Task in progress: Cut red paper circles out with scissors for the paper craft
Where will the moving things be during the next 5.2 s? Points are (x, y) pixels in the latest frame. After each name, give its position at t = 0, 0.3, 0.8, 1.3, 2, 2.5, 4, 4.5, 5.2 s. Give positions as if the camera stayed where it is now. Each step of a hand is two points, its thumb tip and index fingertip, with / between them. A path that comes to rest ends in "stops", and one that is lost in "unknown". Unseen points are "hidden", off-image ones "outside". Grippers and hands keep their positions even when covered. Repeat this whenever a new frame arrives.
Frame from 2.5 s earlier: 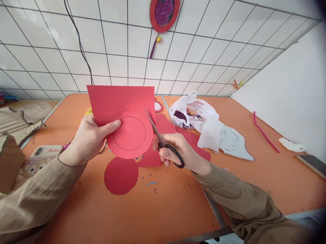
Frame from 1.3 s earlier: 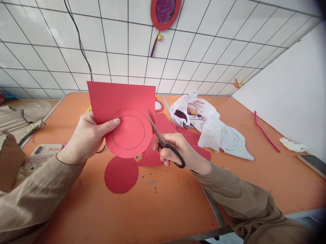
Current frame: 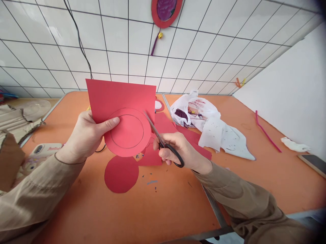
red paper sheet with drawn circles: (125, 114) (125, 114) (124, 114) (124, 114) (124, 114) (125, 116) (141, 142) (120, 148) (115, 145)
black-handled scissors: (162, 140) (162, 140) (161, 141) (161, 141) (161, 141) (161, 142) (174, 129) (170, 143) (156, 168)
left hand: (123, 117)/(120, 111) (123, 117)/(120, 111) (122, 116)/(119, 111) (120, 117)/(119, 112) (120, 117)/(119, 113) (121, 118)/(121, 112) (122, 152)/(126, 152) (116, 150)/(117, 145) (111, 147)/(112, 142)
right hand: (156, 153)/(158, 153) (156, 153)/(158, 153) (156, 154)/(158, 153) (156, 153)/(159, 153) (155, 153)/(159, 154) (154, 153)/(159, 154) (155, 135)/(159, 133) (161, 154)/(160, 140) (160, 175)/(148, 173)

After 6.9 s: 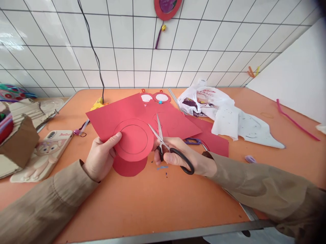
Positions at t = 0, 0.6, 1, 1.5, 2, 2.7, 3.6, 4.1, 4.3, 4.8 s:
left hand: (123, 131)/(122, 126) (116, 130)/(118, 124) (118, 132)/(119, 123) (119, 132)/(118, 121) (119, 132)/(118, 121) (119, 132)/(117, 120) (118, 132)/(119, 123) stops
right hand: (164, 156)/(158, 155) (159, 159)/(158, 159) (157, 159)/(159, 158) (156, 159)/(158, 156) (155, 160)/(157, 156) (158, 156)/(159, 157) (160, 156)/(161, 158) (157, 157)/(159, 158) stops

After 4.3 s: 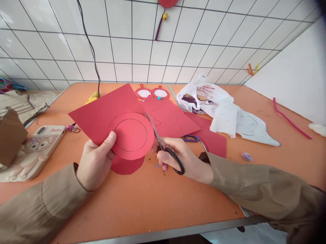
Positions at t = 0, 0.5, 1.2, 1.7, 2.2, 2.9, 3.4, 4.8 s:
red paper sheet with drawn circles: (118, 122) (119, 122) (119, 122) (118, 122) (112, 116) (137, 107) (134, 106) (131, 101)
black-handled scissors: (161, 144) (161, 144) (160, 145) (160, 145) (165, 140) (178, 78) (177, 83) (169, 115)
left hand: (114, 129)/(115, 118) (114, 129)/(114, 119) (114, 128)/(115, 119) (113, 128)/(113, 118) (107, 122)/(108, 115) (128, 105)/(131, 105) (125, 115)/(117, 123) (124, 108)/(122, 116)
right hand: (155, 155)/(157, 156) (154, 156)/(158, 156) (152, 158)/(156, 157) (152, 155)/(156, 157) (162, 147)/(157, 149) (163, 97)/(170, 90) (161, 91)/(170, 91) (171, 115)/(158, 131)

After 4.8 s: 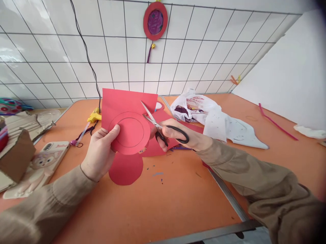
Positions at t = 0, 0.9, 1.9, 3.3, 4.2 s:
red paper sheet with drawn circles: (128, 118) (134, 129) (135, 131) stops
black-handled scissors: (160, 129) (159, 140) stops
left hand: (123, 124)/(121, 131) (129, 134)/(129, 138) (129, 136)/(126, 144) (130, 136)/(130, 141) (129, 136)/(128, 142)
right hand: (160, 129)/(153, 142) (161, 147)/(166, 154) (158, 148)/(165, 155) (157, 147)/(166, 155) (156, 148)/(166, 154)

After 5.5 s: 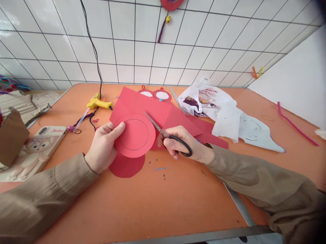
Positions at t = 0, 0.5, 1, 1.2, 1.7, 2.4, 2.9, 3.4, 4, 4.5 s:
right hand: (162, 142)/(169, 148) (162, 142)/(171, 148) (160, 142)/(169, 149) (160, 143)/(167, 148) (159, 144)/(166, 150) (159, 144)/(167, 151) (157, 144)/(165, 150) (157, 144)/(166, 150) (159, 146)/(167, 152) (159, 147)/(164, 152)

